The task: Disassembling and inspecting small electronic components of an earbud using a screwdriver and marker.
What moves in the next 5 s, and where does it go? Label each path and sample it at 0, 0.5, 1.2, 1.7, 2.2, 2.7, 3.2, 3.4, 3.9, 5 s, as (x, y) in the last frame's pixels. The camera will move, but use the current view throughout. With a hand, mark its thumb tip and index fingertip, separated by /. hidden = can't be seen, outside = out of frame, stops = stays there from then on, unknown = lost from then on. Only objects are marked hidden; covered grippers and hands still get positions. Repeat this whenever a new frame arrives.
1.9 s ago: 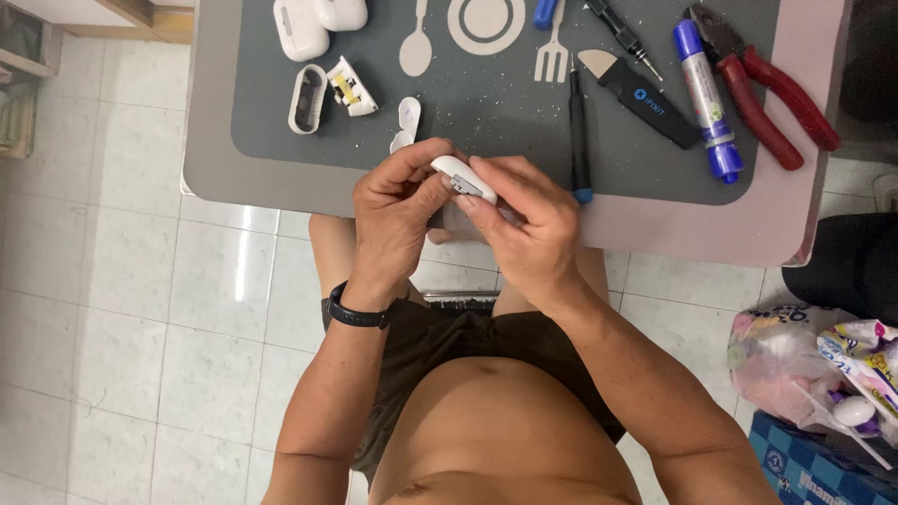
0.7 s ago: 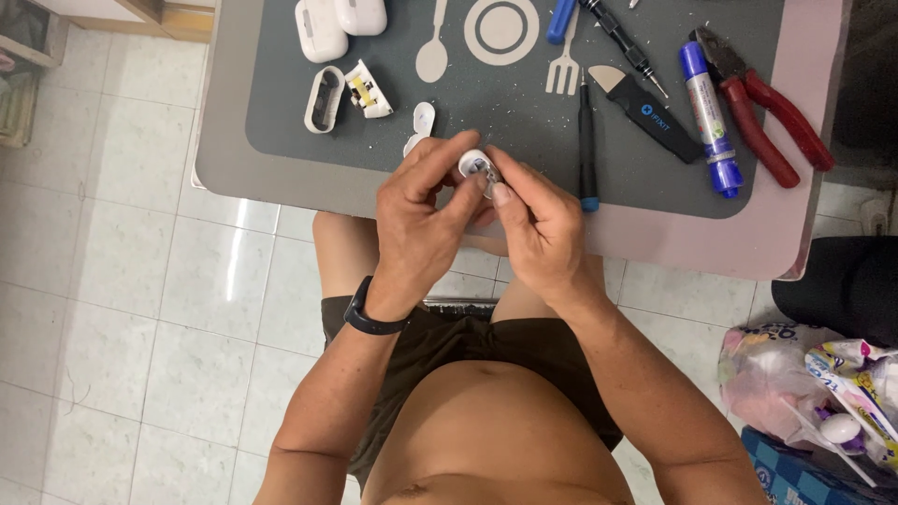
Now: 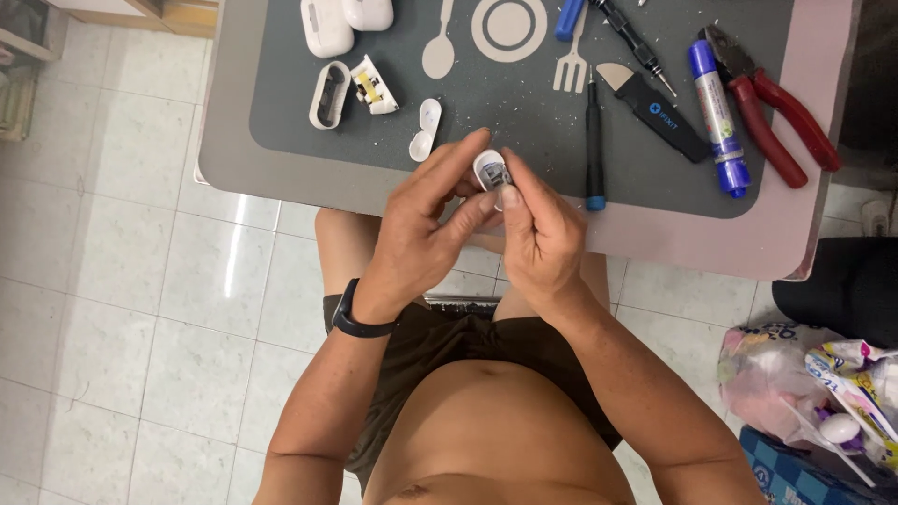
white earbud case lid with metal hinge: (491, 173) (477, 176) (454, 186) (360, 192) (355, 180) (378, 181) (418, 197) (424, 200) (431, 203) (464, 186)
white molded inner lid liner: (425, 129) (425, 129) (425, 129) (425, 129) (410, 147) (411, 143) (441, 167) (427, 183) (435, 194) (464, 180)
left hand: (490, 197)/(479, 132) (470, 192)/(463, 148) (458, 196)/(448, 161) (339, 186)/(346, 161) (324, 161)/(345, 135) (357, 160)/(369, 148) (405, 141)/(419, 169) (410, 135)/(427, 171) (414, 129)/(427, 197) (452, 183)/(456, 170)
right hand: (513, 191)/(505, 154) (493, 184)/(486, 158) (467, 198)/(452, 167) (455, 193)/(446, 160) (413, 154)/(419, 129) (420, 160)/(425, 146) (457, 176)/(458, 159) (443, 186)/(443, 181) (448, 202)/(452, 202) (483, 174)/(472, 165)

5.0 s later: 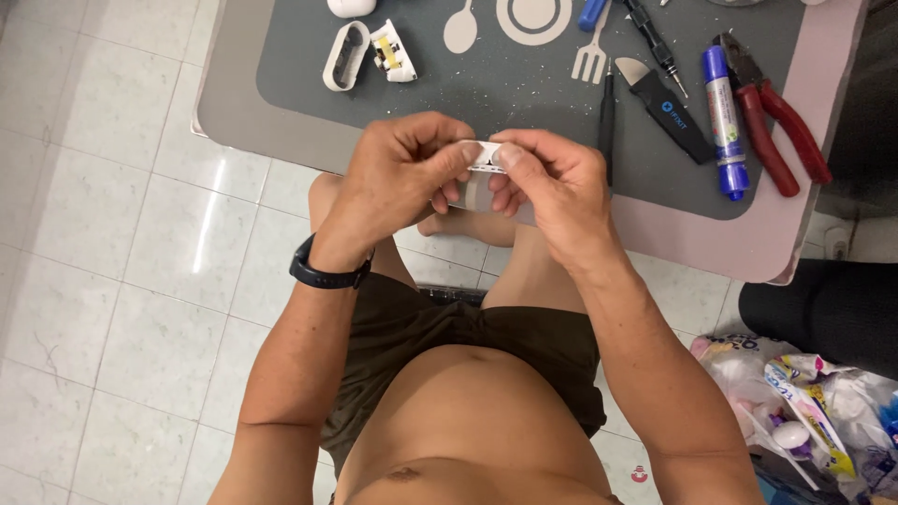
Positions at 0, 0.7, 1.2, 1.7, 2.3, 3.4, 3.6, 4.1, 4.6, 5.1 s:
white earbud case lid with metal hinge: (485, 160) (511, 141) (507, 141) (508, 144) (512, 151) (527, 171) (523, 158) (533, 154) (514, 145) (510, 140)
white molded inner lid liner: (485, 154) (511, 139) (508, 138) (507, 140) (513, 148) (526, 168) (522, 158) (533, 155) (513, 143) (511, 138)
left hand: (475, 154)/(479, 142) (500, 158)/(495, 132) (488, 147)/(487, 128) (484, 141)/(486, 134) (488, 145)/(494, 143) (514, 166)/(518, 164) (512, 173)/(510, 138) (513, 164)/(513, 134) (478, 133)/(501, 117) (484, 131)/(489, 112)
right hand: (505, 150)/(493, 141) (511, 160)/(512, 120) (518, 151)/(513, 116) (537, 110)/(507, 154) (518, 157)/(508, 131) (547, 149)/(529, 150) (551, 141)/(532, 129) (538, 147)/(536, 134) (537, 128)/(512, 142) (561, 133)/(520, 123)

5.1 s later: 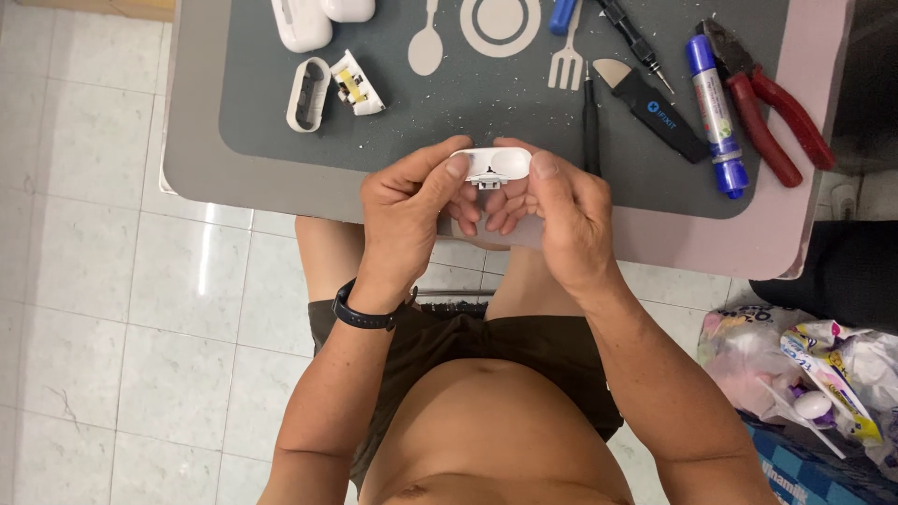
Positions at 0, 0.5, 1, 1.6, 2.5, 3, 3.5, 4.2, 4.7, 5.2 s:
white earbud case lid with metal hinge: (491, 166) (500, 181) (440, 180) (321, 155) (330, 153) stops
white molded inner lid liner: (491, 164) (500, 183) (439, 181) (319, 154) (329, 152) stops
earbud case core with green circuit board: (356, 84) (356, 84) (356, 84) (367, 68) (476, 146) (471, 146) (475, 152) (467, 155) (469, 151) (476, 162)
black precision screwdriver with silver rings: (634, 39) (634, 39) (634, 39) (634, 39) (634, 39) (634, 39) (634, 39) (634, 39) (634, 39) (669, 52)
left hand: (461, 161)/(465, 139) (482, 183)/(481, 163) (425, 184)/(412, 165) (301, 166)/(290, 153) (470, 177)/(470, 118) (467, 166)/(461, 128) (474, 170)/(465, 133) (464, 171)/(466, 149) (465, 164)/(463, 145) (467, 168)/(471, 151)
right hand: (543, 159)/(500, 146) (494, 184)/(493, 201) (481, 167)/(475, 165) (373, 97)/(369, 75) (495, 161)/(489, 133) (498, 157)/(494, 133) (600, 172)/(607, 155) (587, 181)/(626, 160) (626, 54)/(653, 33) (721, 30)/(735, 74)

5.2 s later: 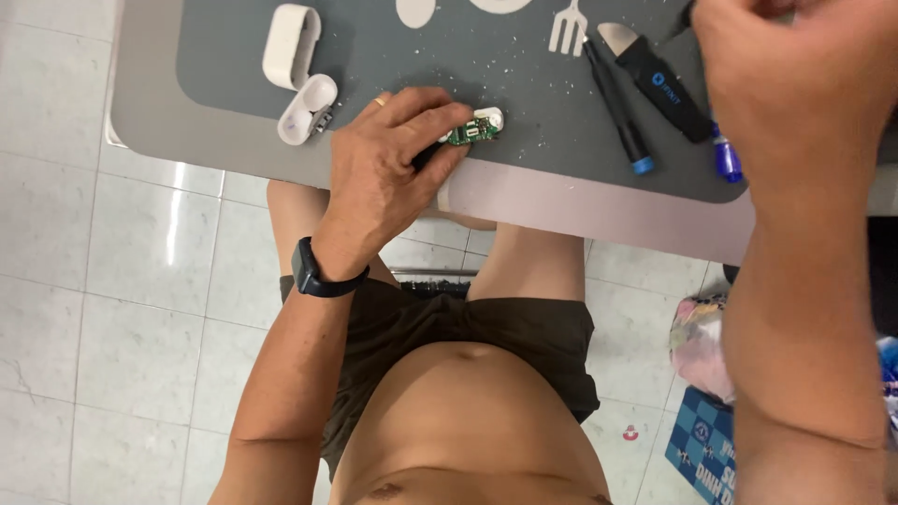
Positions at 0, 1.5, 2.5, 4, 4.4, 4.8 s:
black precision screwdriver with silver rings: (686, 20) (574, 102) (572, 106) hidden hidden (510, 82)
right hand: outside/(759, 45) (551, 83)/(594, 71) (540, 94)/(584, 78) (499, 60)/(486, 74) (514, 59)/(478, 47) (498, 60)/(482, 49)

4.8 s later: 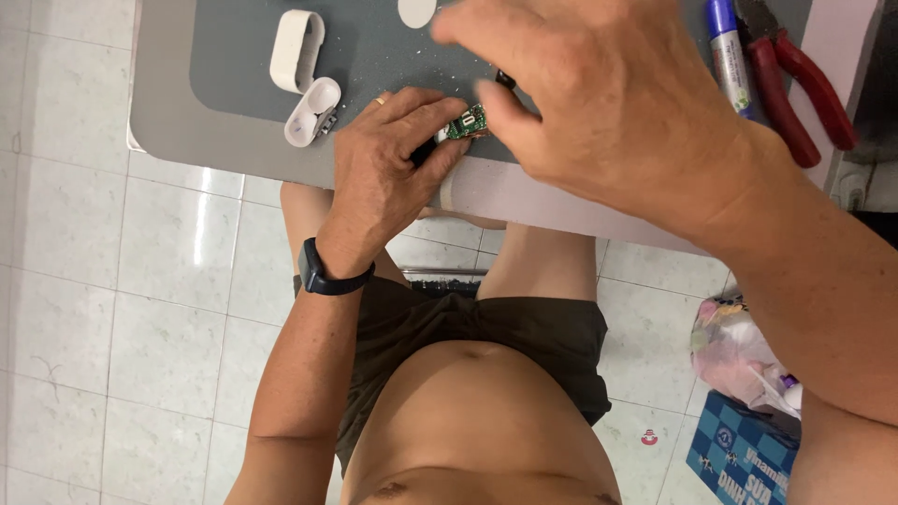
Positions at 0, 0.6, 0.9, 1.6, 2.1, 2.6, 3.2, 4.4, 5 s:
black precision screwdriver with silver rings: (505, 80) hidden hidden (504, 79) (511, 78) (516, 81) hidden (507, 99) (515, 93)
right hand: (493, 59)/(474, 48) (511, 37)/(472, 33) (519, 54)/(473, 32) (494, 64)/(472, 20) (489, 76)/(439, 34) (489, 73)/(472, 40) (504, 62)/(464, 15) (496, 90)/(444, 54) (502, 87)/(436, 53)

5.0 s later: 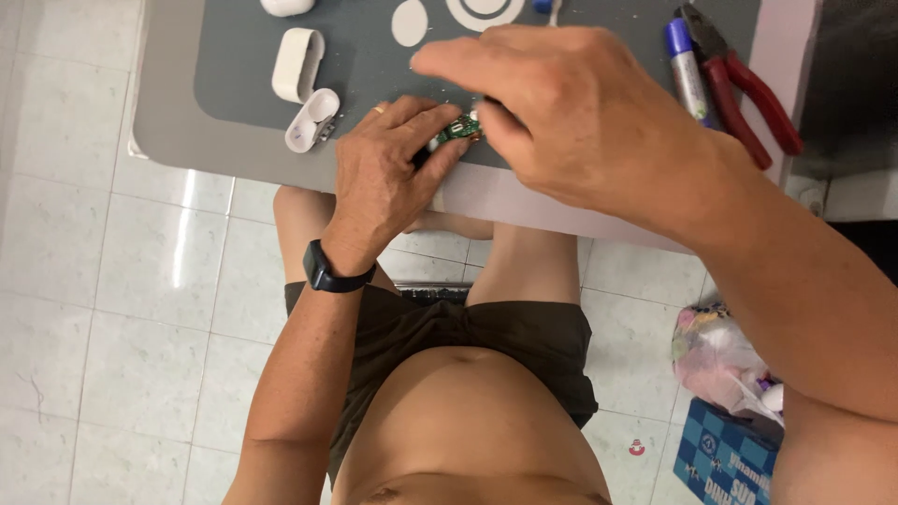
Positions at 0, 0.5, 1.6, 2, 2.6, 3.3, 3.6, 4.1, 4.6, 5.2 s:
earbud case core with green circuit board: (462, 128) (456, 130) (456, 129) (455, 131) (456, 131) (455, 130) (455, 128) (458, 121) (478, 109) (473, 118)
black precision screwdriver with silver rings: (500, 96) (506, 92) (489, 100) (504, 93) (493, 110) (512, 103) (525, 90) (549, 67) (586, 91) (557, 126)
left hand: (464, 136)/(457, 111) (462, 136)/(455, 114) (461, 135)/(455, 115) (460, 138)/(454, 112) (463, 136)/(455, 113) (460, 136)/(455, 112) (461, 137)/(455, 112) (472, 131)/(469, 98) (474, 108)/(480, 115) outside/(458, 14)
right hand: (488, 91)/(430, 60) (487, 86)/(444, 56) (495, 85)/(431, 43) (478, 88)/(444, 35) (500, 91)/(435, 35) (496, 89)/(453, 36) (498, 77)/(448, 36) (558, 57)/outside (586, 86)/(611, 19) (563, 124)/(569, 112)

